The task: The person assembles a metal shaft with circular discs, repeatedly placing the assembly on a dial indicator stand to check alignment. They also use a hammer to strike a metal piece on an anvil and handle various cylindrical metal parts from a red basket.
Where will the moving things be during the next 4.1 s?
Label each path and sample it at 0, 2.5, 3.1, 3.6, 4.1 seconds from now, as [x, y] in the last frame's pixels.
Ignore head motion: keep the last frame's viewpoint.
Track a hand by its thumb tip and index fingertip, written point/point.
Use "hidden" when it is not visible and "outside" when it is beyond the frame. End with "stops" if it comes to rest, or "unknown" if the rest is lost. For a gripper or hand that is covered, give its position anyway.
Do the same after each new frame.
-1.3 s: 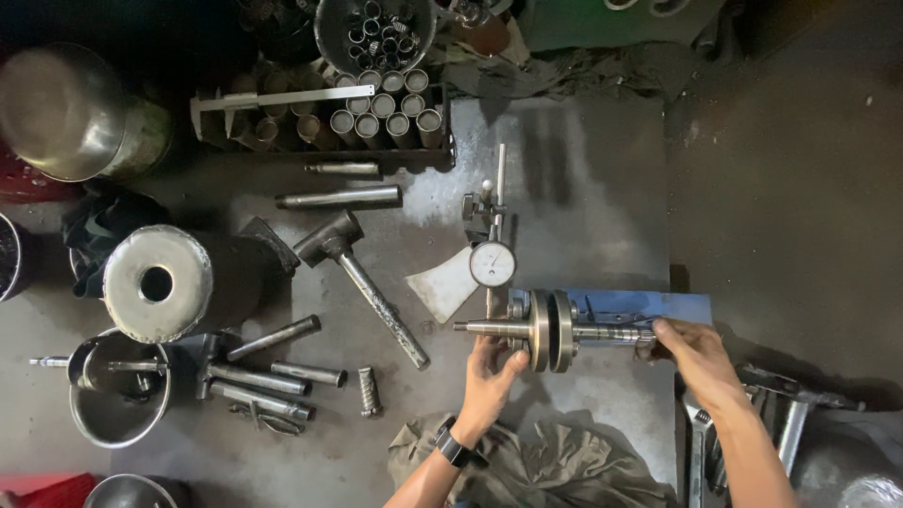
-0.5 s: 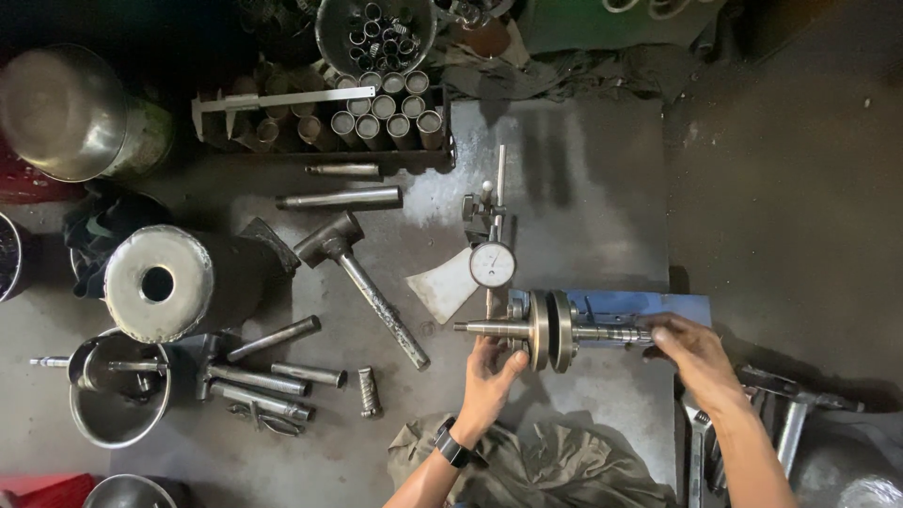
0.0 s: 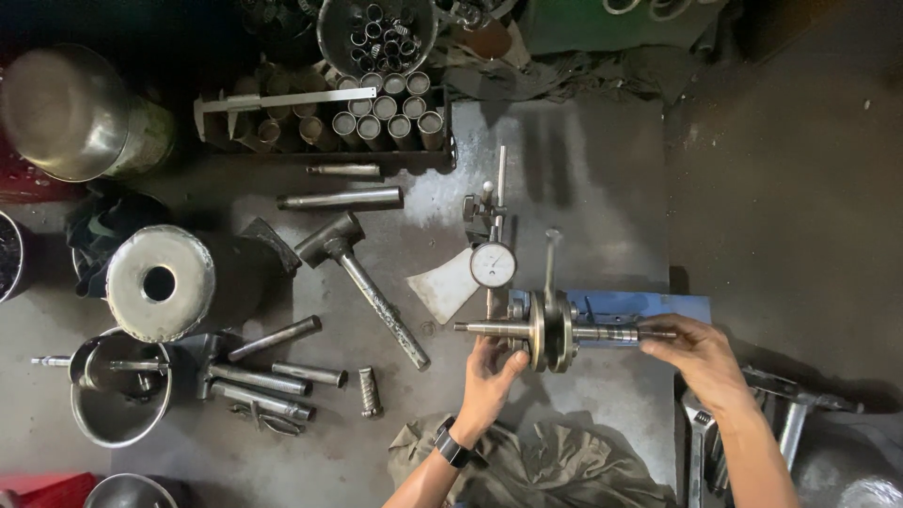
steel crankshaft with two discs and connecting rod: [552, 332] hidden [187, 367] [186, 376] [183, 374]
small hammer with short steel handle: [246, 377] [284, 406] [193, 353] [100, 372] [284, 329]
right hand: [645, 347]/[643, 327] [311, 419]/[297, 380] [206, 390]/[177, 338] [97, 430]/[30, 386] [279, 382]/[256, 336]

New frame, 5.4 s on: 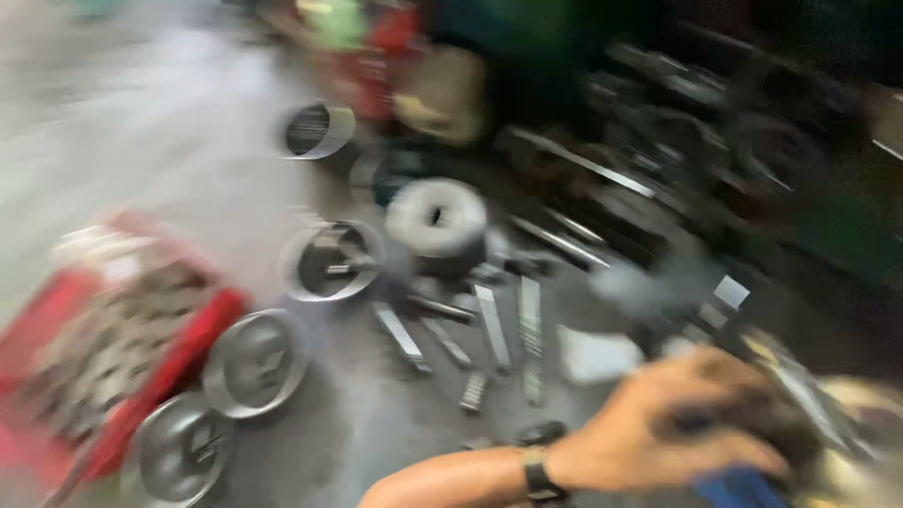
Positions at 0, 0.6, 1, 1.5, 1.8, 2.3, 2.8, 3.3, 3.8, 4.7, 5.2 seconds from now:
steel crankshaft with two discs and connecting rod: [832, 437] [783, 457] [730, 441] [713, 439] [712, 443] [701, 445] stops
left hand: [759, 457]/[759, 401] [710, 422]/[716, 403] [661, 414]/[661, 415] [651, 413]/[653, 416] [666, 432]/[659, 409] [682, 441]/[670, 413] [677, 441]/[670, 429] [680, 441]/[672, 420] stops
right hand: outside/[807, 463] outside/[873, 492] [796, 487]/[803, 459] [768, 479]/[769, 457] [830, 501]/[830, 480] outside outside/[798, 500] outside outside outside/[797, 499] outside/[791, 507]

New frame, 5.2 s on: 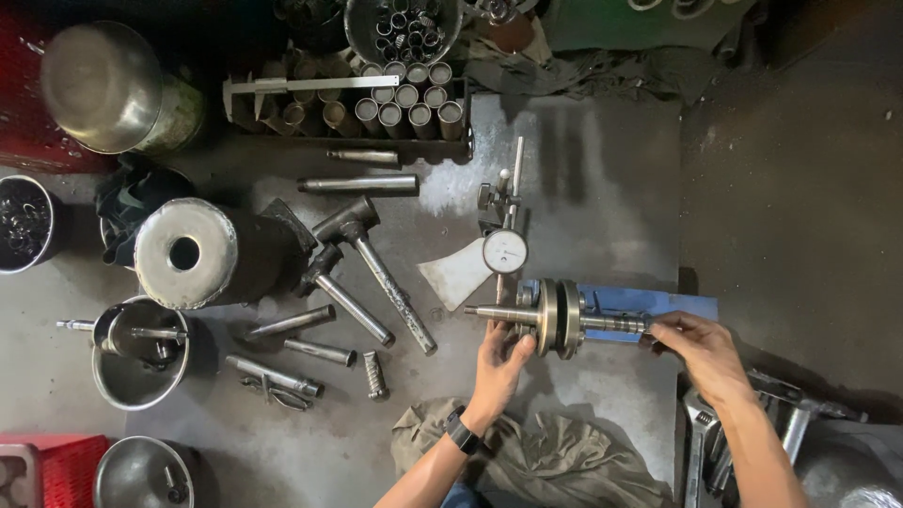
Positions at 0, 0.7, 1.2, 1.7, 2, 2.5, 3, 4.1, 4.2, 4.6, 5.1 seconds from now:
steel crankshaft with two discs and connecting rod: [559, 319] [557, 317] [557, 317] [558, 318] [559, 316] [559, 316] [559, 318] [557, 315] [558, 315] [558, 314] [543, 309]
left hand: [530, 338]/[527, 317] [529, 338]/[528, 318] [530, 338]/[530, 322] [530, 338]/[529, 318] [530, 337]/[526, 315] [529, 337]/[530, 320] [530, 337]/[531, 324] [530, 335]/[529, 319] [530, 336]/[528, 318] [530, 334]/[530, 318] [502, 317]/[507, 316]
right hand: [656, 333]/[650, 326] [651, 342]/[651, 322] [662, 318]/[649, 329] [651, 342]/[651, 320] [656, 324]/[649, 320] [652, 341]/[653, 325] [664, 317]/[648, 323] [661, 317]/[648, 318] [660, 321]/[648, 321] [651, 340]/[654, 317] [567, 304]/[583, 253]

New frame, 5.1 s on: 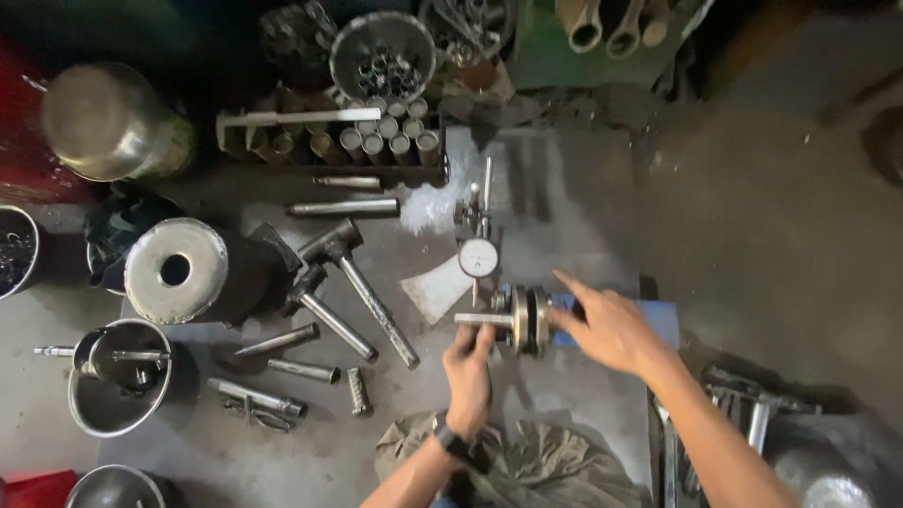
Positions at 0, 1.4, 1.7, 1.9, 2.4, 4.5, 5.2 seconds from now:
steel crankshaft with two discs and connecting rod: [528, 320] hidden hidden [230, 396] [195, 362] [335, 406] [576, 330]
large hammer with long steel handle: [360, 285] [360, 285] [377, 288] [408, 272] [373, 296] [376, 275] [376, 275]
cylindrical steel anvil with center hole: [193, 272] [208, 293] [222, 271] stops
right hand: [549, 314]/[562, 267] [205, 280]/[176, 233] [316, 246]/[330, 226] [384, 282]/[398, 272] [307, 289]/[322, 295] [410, 391]/[387, 346] [640, 354]/[638, 318]

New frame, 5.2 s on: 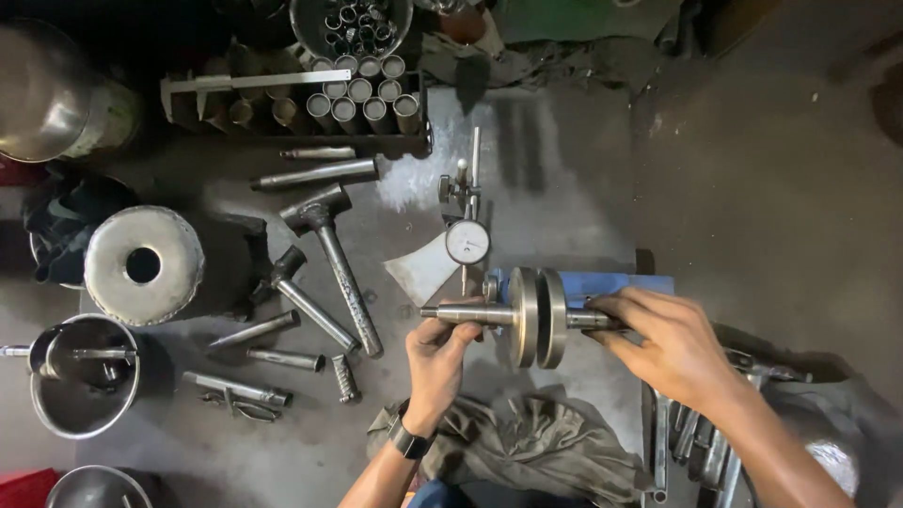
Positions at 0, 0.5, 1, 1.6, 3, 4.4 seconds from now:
steel crankshaft with two discs and connecting rod: [538, 317] [530, 307] [528, 305] [530, 310] [528, 309] [521, 301]
left hand: [478, 325]/[479, 306] [478, 320]/[480, 316] [479, 319]/[480, 304] [504, 331]/[493, 301] [503, 329]/[497, 303] [472, 309]/[480, 316]
right hand: [602, 341]/[600, 304] [581, 320]/[578, 291] [581, 322]/[584, 287] [625, 311]/[618, 319] [621, 317]/[618, 311] [622, 310]/[621, 305]

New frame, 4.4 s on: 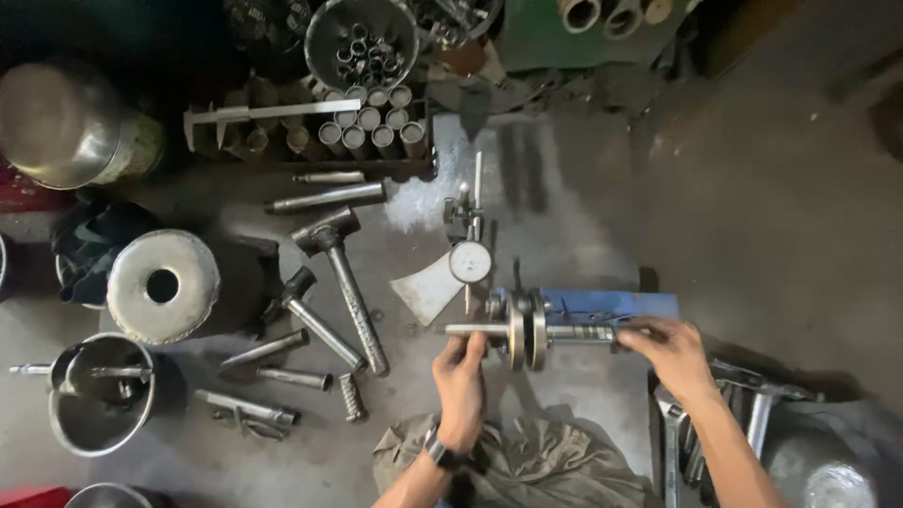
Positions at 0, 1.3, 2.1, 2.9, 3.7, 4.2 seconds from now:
steel crankshaft with two discs and connecting rod: [526, 332] [557, 365] [533, 336] [545, 340] stops
left hand: [478, 340]/[487, 347] [496, 375]/[494, 348] [480, 345]/[484, 341] [517, 363]/[505, 335] stops
right hand: [628, 340]/[628, 335] [574, 387]/[574, 360] [538, 341]/[534, 324] [617, 332]/[619, 337] [612, 339]/[604, 340] [607, 354]/[604, 335]

